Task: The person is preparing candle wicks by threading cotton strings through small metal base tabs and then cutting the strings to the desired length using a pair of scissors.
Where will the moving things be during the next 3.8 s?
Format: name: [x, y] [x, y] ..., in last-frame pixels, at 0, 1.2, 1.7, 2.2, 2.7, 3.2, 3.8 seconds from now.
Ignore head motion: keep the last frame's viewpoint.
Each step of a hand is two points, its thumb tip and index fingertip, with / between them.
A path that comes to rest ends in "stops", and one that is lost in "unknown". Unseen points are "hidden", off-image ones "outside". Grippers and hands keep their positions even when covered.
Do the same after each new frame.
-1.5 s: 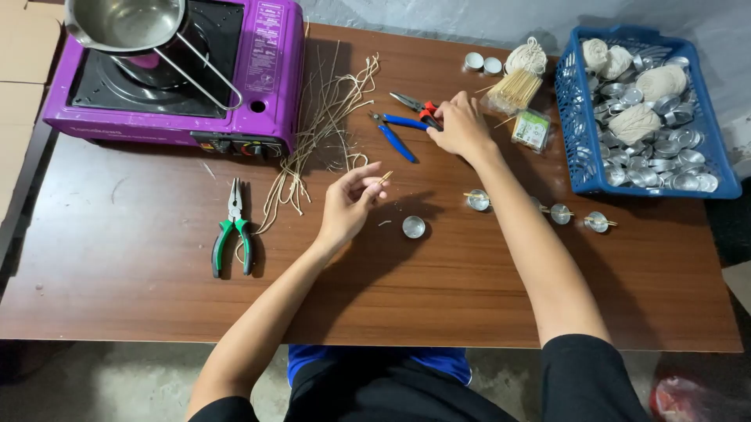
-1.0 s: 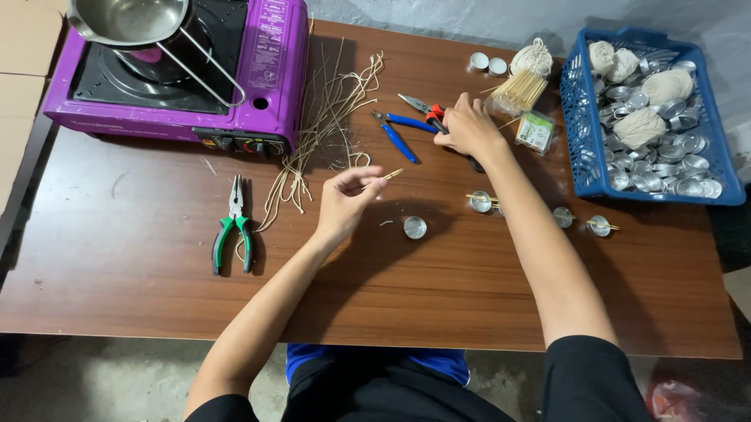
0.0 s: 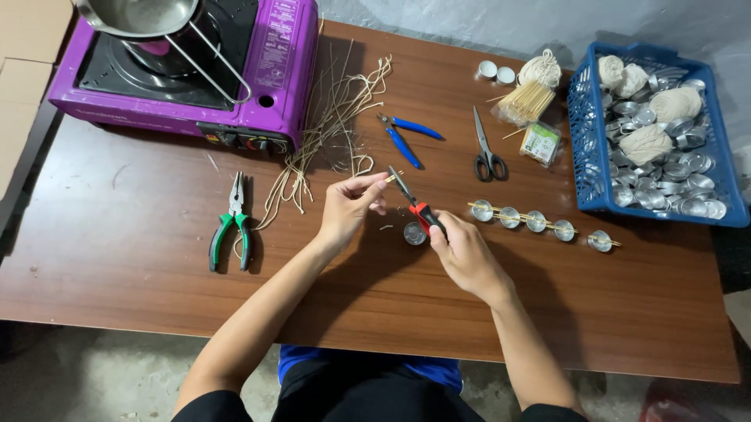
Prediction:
red and black needle-nose pliers: [419, 209] [422, 209] [446, 197] stops
pair of wooden toothpicks: [390, 178] [393, 178] [422, 167] [428, 161] stops
left hand: [386, 183]/[386, 174] [398, 179]/[397, 174] [424, 169]/[424, 166] [432, 162]/[430, 158] [437, 163]/[434, 162] stops
right hand: [429, 223]/[426, 226] [424, 221]/[423, 225] [447, 209]/[441, 210] [456, 204]/[451, 200] [453, 210]/[449, 212] [453, 209]/[453, 205] [454, 211]/[452, 215]

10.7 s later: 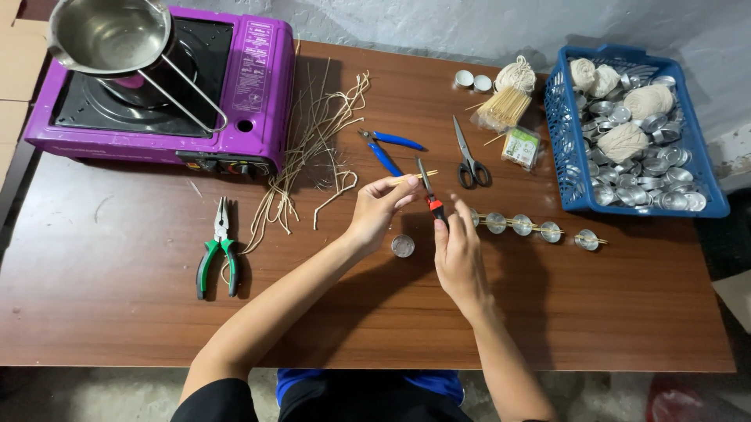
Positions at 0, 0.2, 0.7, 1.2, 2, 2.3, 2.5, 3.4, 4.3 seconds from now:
right hand: [441, 218]/[443, 226] [439, 221]/[447, 230] [435, 225]/[441, 237] [434, 217]/[436, 221] [432, 219]/[446, 244] [431, 219]/[443, 241] [433, 216]/[441, 225] [433, 221]/[441, 232] [432, 221]/[439, 233]

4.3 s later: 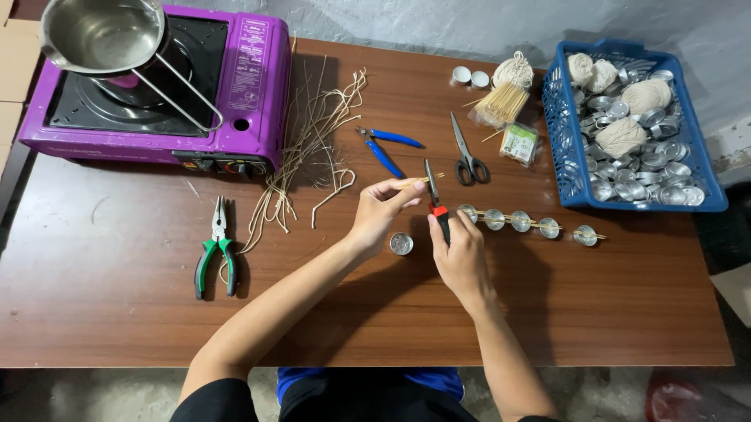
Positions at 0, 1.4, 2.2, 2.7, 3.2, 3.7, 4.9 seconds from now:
right hand: [430, 218]/[438, 230] [468, 214]/[449, 229] [437, 219]/[439, 226] stops

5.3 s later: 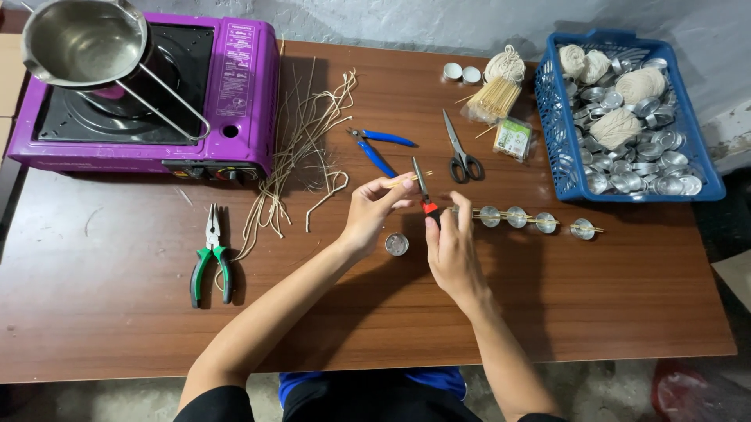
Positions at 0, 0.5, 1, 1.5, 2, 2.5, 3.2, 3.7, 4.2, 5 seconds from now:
red and black needle-nose pliers: [429, 207] [426, 208] [426, 210] [436, 205] [434, 119] [407, 105] stops
pair of wooden toothpicks: [410, 178] [403, 174] [402, 175] [393, 173] [331, 186] [340, 188] [351, 199] [362, 217] [358, 219] [372, 200]
short piece of cotton wick: hidden hidden hidden hidden [364, 241] [364, 241] [364, 241] [364, 241] [364, 241] [391, 206]
left hand: [414, 182]/[413, 183] [408, 176]/[407, 180] [408, 177]/[407, 180] [397, 174]/[399, 177] [332, 188]/[338, 177] [339, 206]/[339, 190] [346, 211]/[349, 202] [354, 220]/[349, 209] [417, 321]/[431, 313] [357, 212]/[357, 209]
right hand: [430, 219]/[437, 223] [427, 219]/[436, 226] [427, 219]/[435, 227] [438, 216]/[443, 222] [428, 133]/[443, 130] [411, 119]/[425, 112] [379, 238]/[377, 233] [403, 225]/[402, 222] [382, 236]/[383, 228] [396, 206]/[396, 198]

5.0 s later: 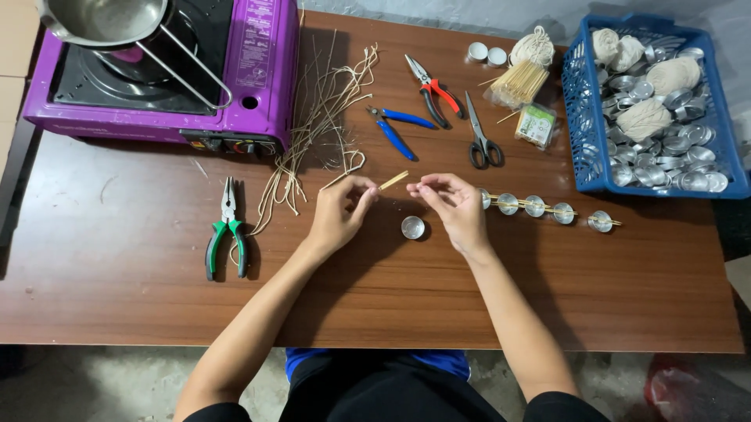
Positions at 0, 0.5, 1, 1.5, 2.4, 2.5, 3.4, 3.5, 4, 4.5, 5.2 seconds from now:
pair of wooden toothpicks: [393, 181] [402, 192] [401, 197] [401, 198] [403, 194] [403, 192] [400, 206] [403, 208] [412, 216] [414, 217] [416, 221]
short piece of cotton wick: [414, 188] [413, 188] [410, 192] [407, 194] [395, 203] [394, 203] [399, 207] [401, 209] [413, 217] [413, 220] [415, 223]
left hand: [377, 192]/[377, 189] [385, 198]/[388, 195] [385, 201]/[387, 195] [388, 204]/[388, 197] [390, 202]/[390, 195] [391, 201]/[389, 194] [390, 208]/[392, 200] [392, 210]/[394, 202] [402, 218]/[404, 209] [405, 222]/[407, 212] [402, 223]/[404, 218]
right hand: [419, 188]/[419, 179] [417, 185]/[416, 178] [413, 190]/[413, 186] [413, 193]/[411, 191] [402, 195]/[395, 196] [399, 195]/[392, 197] [404, 206]/[400, 203] [407, 207]/[402, 205] [421, 218]/[415, 213] [420, 216]/[415, 213] [429, 222]/[424, 220]

